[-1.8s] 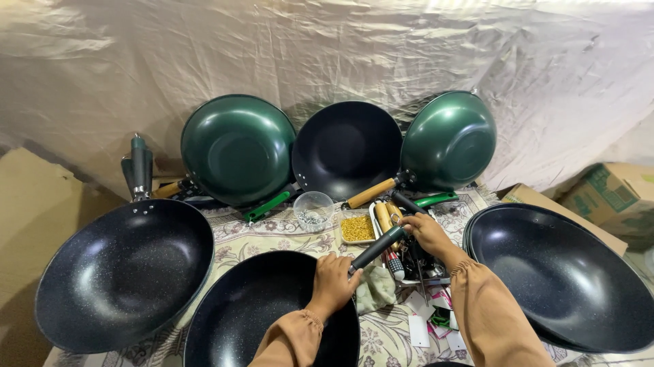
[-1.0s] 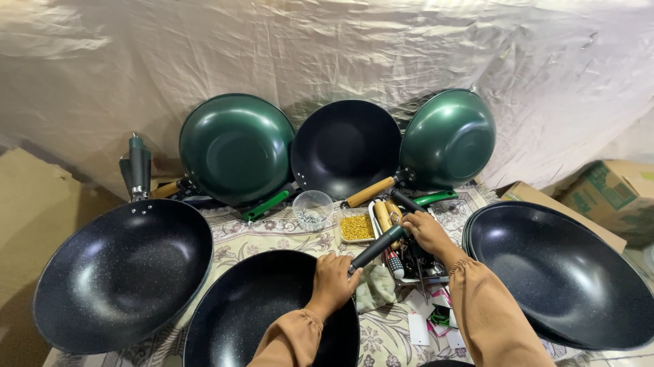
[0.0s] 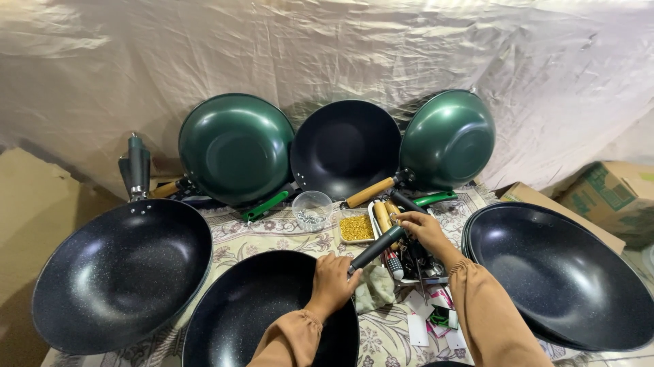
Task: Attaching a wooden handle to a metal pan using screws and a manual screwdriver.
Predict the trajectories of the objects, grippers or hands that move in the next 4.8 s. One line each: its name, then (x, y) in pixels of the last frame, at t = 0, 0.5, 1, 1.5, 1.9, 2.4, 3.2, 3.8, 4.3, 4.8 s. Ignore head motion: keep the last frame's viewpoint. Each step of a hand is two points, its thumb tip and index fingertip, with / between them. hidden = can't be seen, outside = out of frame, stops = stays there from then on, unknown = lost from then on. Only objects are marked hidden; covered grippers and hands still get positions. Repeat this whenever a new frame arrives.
right hand: (403, 224)/(394, 219) (401, 224)/(399, 220) (402, 224)/(399, 220) (404, 220)/(404, 229) (404, 218)/(406, 232) (403, 218)/(408, 235) (401, 217)/(409, 235) (400, 218)/(407, 234) stops

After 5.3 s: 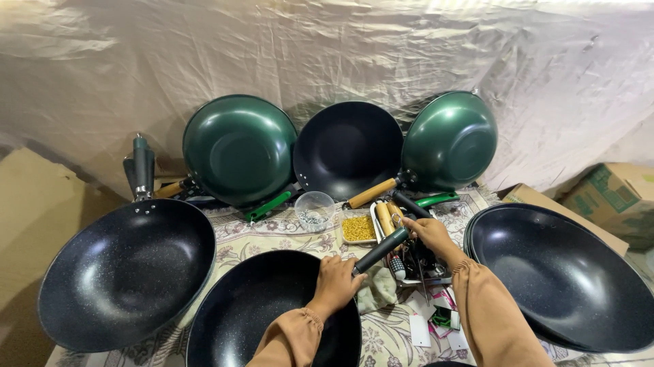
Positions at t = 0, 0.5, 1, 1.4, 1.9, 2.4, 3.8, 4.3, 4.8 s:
left hand: (367, 274)/(357, 264) (367, 274)/(357, 265) (368, 273)/(358, 265) (369, 254)/(361, 257) (350, 232)/(350, 233) (354, 232)/(351, 233) (364, 215)/(360, 203) (362, 207)/(352, 196) (407, 224)/(397, 212)
right hand: (403, 218)/(413, 238) (401, 219)/(412, 236) (402, 219)/(411, 235) (398, 204)/(407, 206) (356, 231)/(357, 230) (362, 228)/(363, 232) (357, 224)/(360, 218) (385, 220)/(385, 217) (394, 237)/(388, 209)

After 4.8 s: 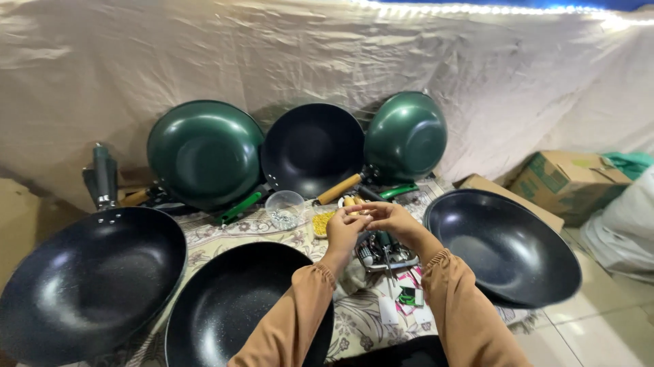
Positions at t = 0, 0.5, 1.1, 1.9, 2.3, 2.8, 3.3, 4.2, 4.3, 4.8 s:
pink and white paper tag: hidden hidden hidden hidden hidden hidden (405, 266) (378, 228) (371, 231) (350, 236)
left hand: (372, 218)/(363, 208) (388, 222)/(383, 211) (408, 277)/(410, 271) (416, 267)/(420, 270) (418, 278)/(414, 284) (415, 282)/(407, 281) (399, 265)/(399, 262) (369, 234)/(364, 227) (365, 236)/(359, 226) (353, 237)/(350, 229)
right hand: (360, 230)/(354, 205) (390, 223)/(383, 220) (403, 235)/(400, 237) (407, 235)/(397, 235) (405, 233)/(398, 236) (403, 229)/(398, 232) (404, 229)/(398, 228) (389, 228)/(387, 226) (384, 227)/(383, 225) (352, 229)/(352, 228)

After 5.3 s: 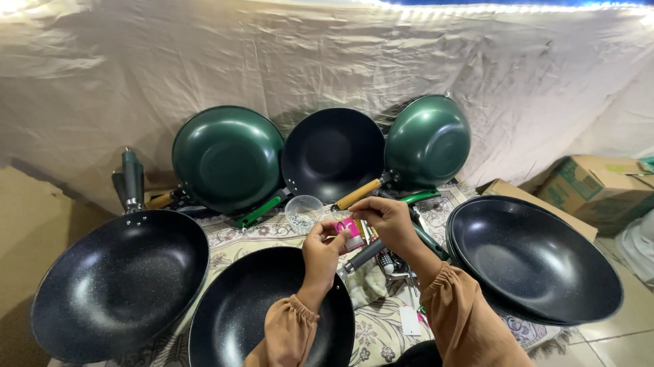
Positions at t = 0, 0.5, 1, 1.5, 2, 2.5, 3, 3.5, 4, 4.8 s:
left hand: (349, 230)/(341, 226) (355, 227)/(346, 226) (359, 227)/(348, 225) (358, 228)/(348, 223) (358, 230)/(348, 222) (360, 230)/(349, 222) (347, 227)/(346, 225) (352, 230)/(342, 214) (352, 226)/(349, 218) (344, 225)/(342, 213)

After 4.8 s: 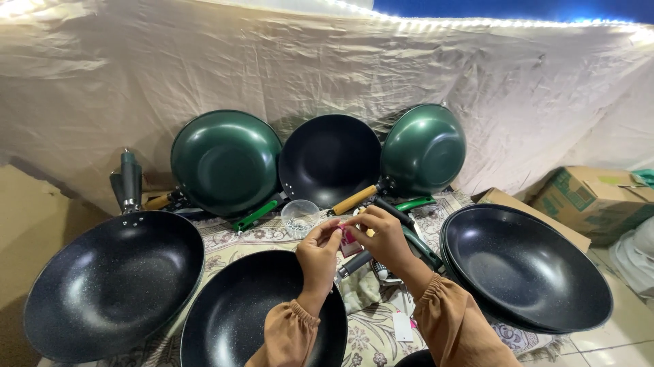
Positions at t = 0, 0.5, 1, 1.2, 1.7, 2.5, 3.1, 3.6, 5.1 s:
pink and white paper tag: (348, 241) (346, 235) (346, 234) (347, 231) (348, 228) (347, 227) (345, 232) (343, 236) (363, 247)
left hand: (341, 229)/(339, 217) (345, 231)/(331, 216) (343, 232)/(334, 216) (344, 231)/(335, 215) (346, 230)/(343, 218) (352, 228)/(347, 221) (351, 232)/(353, 233) (338, 228)/(332, 237) (359, 226)/(348, 219)
right hand: (348, 227)/(346, 223) (349, 227)/(349, 223) (347, 227)/(348, 223) (349, 226)/(350, 223) (350, 226)/(353, 223) (348, 227)/(349, 224) (347, 236)/(349, 237) (350, 236)/(349, 234) (368, 234)/(371, 216)

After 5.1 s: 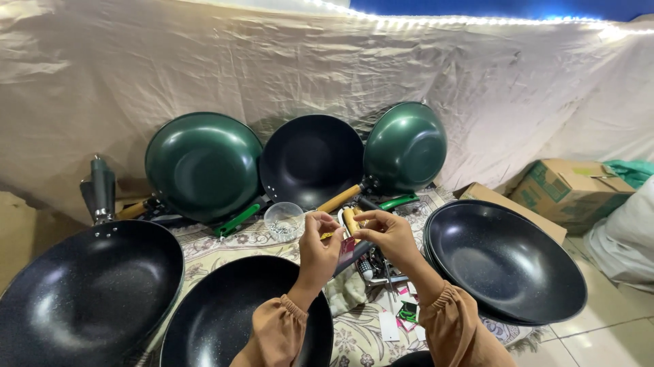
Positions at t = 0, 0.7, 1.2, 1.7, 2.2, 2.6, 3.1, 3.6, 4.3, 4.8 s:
black speckled wok with grey-green handle: (246, 321) (246, 321) (246, 318) (240, 318) (239, 317) (238, 316) (236, 318) stops
pink and white paper tag: (346, 249) (379, 248) (388, 256) hidden hidden hidden hidden hidden hidden hidden
left hand: (342, 228)/(330, 221) (371, 233)/(364, 222) (374, 256)/(372, 238) (370, 257)/(368, 239) (378, 248)/(379, 241) (381, 245)/(379, 240) (382, 243)/(380, 242) (381, 246)/(379, 244) (382, 243)/(377, 243) (377, 235)/(372, 236)
right hand: (350, 235)/(354, 217) (379, 233)/(378, 230) (384, 247)/(383, 245) (384, 243)/(382, 240) stops

